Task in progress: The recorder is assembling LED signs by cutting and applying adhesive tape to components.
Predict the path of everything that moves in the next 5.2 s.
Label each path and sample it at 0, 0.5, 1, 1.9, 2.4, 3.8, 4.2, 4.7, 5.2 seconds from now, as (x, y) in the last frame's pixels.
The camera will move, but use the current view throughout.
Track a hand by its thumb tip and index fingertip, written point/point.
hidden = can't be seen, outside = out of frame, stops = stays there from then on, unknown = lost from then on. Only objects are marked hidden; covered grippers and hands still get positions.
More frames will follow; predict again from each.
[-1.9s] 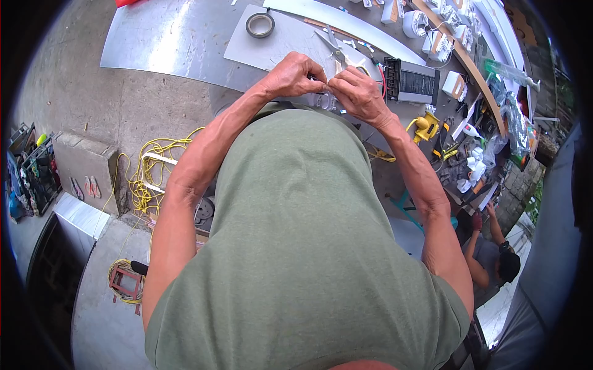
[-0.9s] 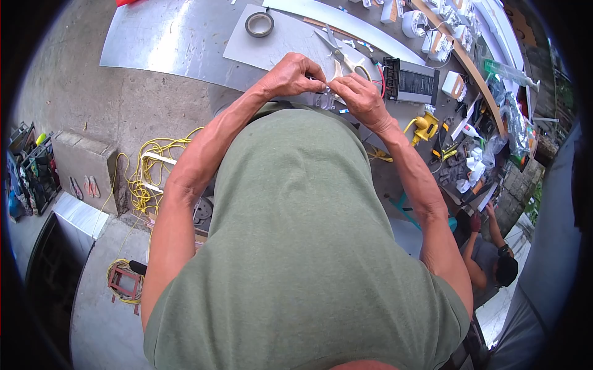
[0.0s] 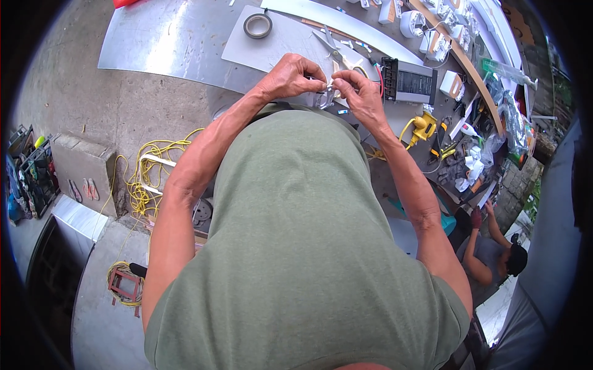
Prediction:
left hand: (322, 87)/(324, 82) (321, 88)/(323, 84) (320, 89)/(322, 82) (320, 91)/(322, 87) (321, 92)/(322, 87) (313, 79)/(312, 81) (311, 80)/(311, 84) (302, 85)/(303, 82) (301, 85)/(300, 82)
right hand: (334, 84)/(334, 83) (335, 92)/(332, 82) (328, 89)/(331, 84) (336, 94)/(328, 85) (330, 92)/(326, 87) (318, 84)/(320, 79) (314, 87)/(316, 81) (310, 88)/(311, 84) (307, 89)/(310, 85)

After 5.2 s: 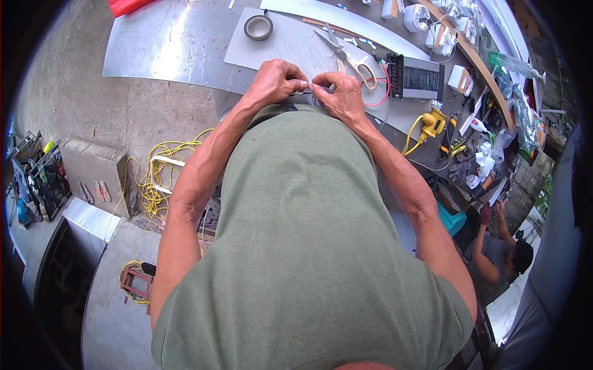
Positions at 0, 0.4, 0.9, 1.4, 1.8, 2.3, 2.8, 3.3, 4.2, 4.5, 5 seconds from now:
black electrical tape roll: (258, 28) (258, 28) (258, 28) (261, 25) (270, 35) (274, 56) (285, 79) (278, 95) (287, 111) (285, 116) (280, 113)
white LED letter O with wires: (314, 99) (314, 99) (314, 96) (327, 94) (321, 86) stops
left hand: (306, 85)/(305, 81) (306, 85)/(305, 82) (303, 77)/(300, 67) (271, 36)/(257, 11) (278, 44)/(265, 22) (269, 69)/(274, 41) (289, 99)/(294, 57) (287, 106)/(284, 63) (303, 111)/(298, 88) (310, 117)/(323, 74) (300, 114)/(322, 70)
right hand: (312, 88)/(315, 84) (312, 87)/(315, 85) (315, 84)/(317, 82) (317, 70)/(320, 69) (324, 68)/(325, 63) (323, 48)/(318, 45) (308, 71)/(311, 68) (318, 99)/(326, 100) (337, 59)/(338, 64) (333, 50)/(329, 70) (354, 67)/(363, 65)

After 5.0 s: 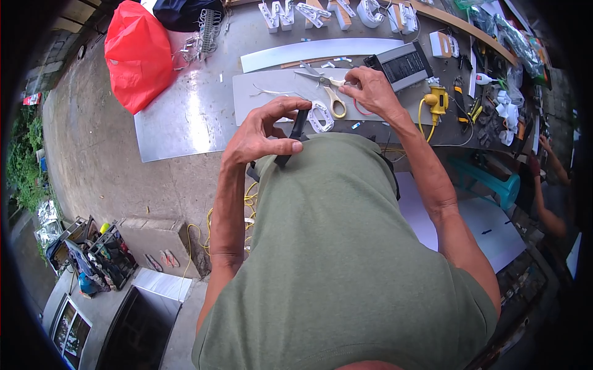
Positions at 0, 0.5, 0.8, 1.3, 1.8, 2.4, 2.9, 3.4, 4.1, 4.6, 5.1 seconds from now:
black electrical tape roll: (286, 154) (267, 148) (265, 141) (274, 145) (277, 149) (275, 146) (240, 105) stops
cream-handled scissors: (326, 82) (337, 84) (333, 130) (322, 135) (318, 128) (329, 124) (340, 79) stops
small piece of black tape: hidden hidden hidden hidden hidden (290, 91) (212, 79) (268, 89) (324, 113) (319, 123) (314, 116)
left hand: (300, 150)/(307, 106) (275, 141)/(265, 81) (275, 145)/(268, 73) (286, 154)/(282, 72) (290, 156)/(289, 72) (286, 153)/(282, 74) (255, 99)/(213, 73) (248, 107)/(257, 82) (290, 81)/(283, 76) (296, 112)/(295, 103) (294, 116)/(293, 107)
right hand: (339, 87)/(347, 81) (358, 108)/(361, 101) (375, 146)/(364, 130) (365, 152)/(356, 137) (354, 146)/(347, 133) (355, 135)/(350, 126) (357, 93)/(360, 88) (286, 101)/(283, 86) (327, 114)/(327, 114) (320, 124)/(319, 124) (315, 118)/(316, 117)

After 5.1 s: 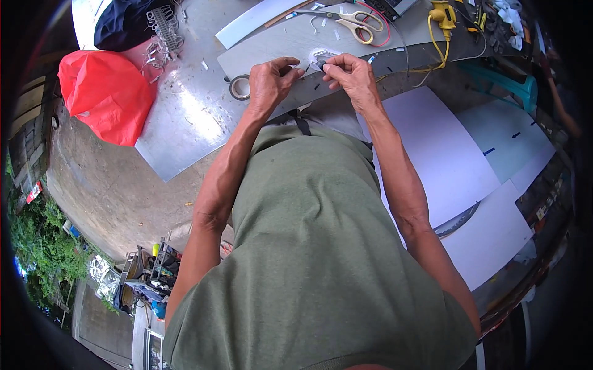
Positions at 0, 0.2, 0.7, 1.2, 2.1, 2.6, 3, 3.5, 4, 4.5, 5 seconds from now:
white LED letter O with wires: (321, 60) (321, 59) (326, 61) (322, 62) (314, 58) (306, 52) (301, 46) (299, 46) (298, 48) (294, 46) (290, 54)
small piece of black tape: (322, 65) (311, 64) (306, 75) (304, 75) (302, 72) (300, 70) (296, 61) (294, 61) (290, 63) (286, 60) (278, 69)
left hand: (300, 72)/(295, 63) (301, 71)/(297, 65) (297, 71)/(292, 69) (297, 76)/(294, 73) (294, 76)/(295, 73) (288, 73)/(287, 71) (288, 66)/(285, 60) (292, 66)/(285, 55) (284, 72)/(278, 64) (284, 65)/(279, 63) (272, 69)/(272, 66)
right hand: (324, 66)/(325, 65) (313, 65)/(314, 64) (310, 75)/(312, 78) (308, 74)/(311, 76) (306, 71)/(306, 73) (300, 60)/(302, 68) (297, 53)/(298, 58) (296, 53)/(300, 59) (292, 56)/(297, 61) (287, 54)/(291, 59) (291, 63)/(290, 69)

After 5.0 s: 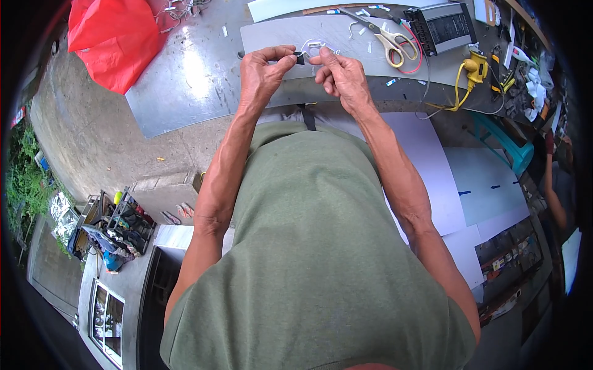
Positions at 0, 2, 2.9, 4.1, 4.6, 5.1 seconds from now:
white LED letter O with wires: (319, 49) (305, 82) (302, 74) (305, 80) (304, 82) (296, 88)
small piece of black tape: (299, 58) (283, 68) (280, 70) stops
left hand: (294, 57)/(293, 53) (278, 66)/(274, 64) (273, 68)/(274, 68) stops
right hand: (316, 57)/(311, 62) (288, 65)/(283, 58) (287, 64)/(279, 64) (281, 72)/(270, 59) (280, 64)/(273, 55) (285, 71)/(284, 67)

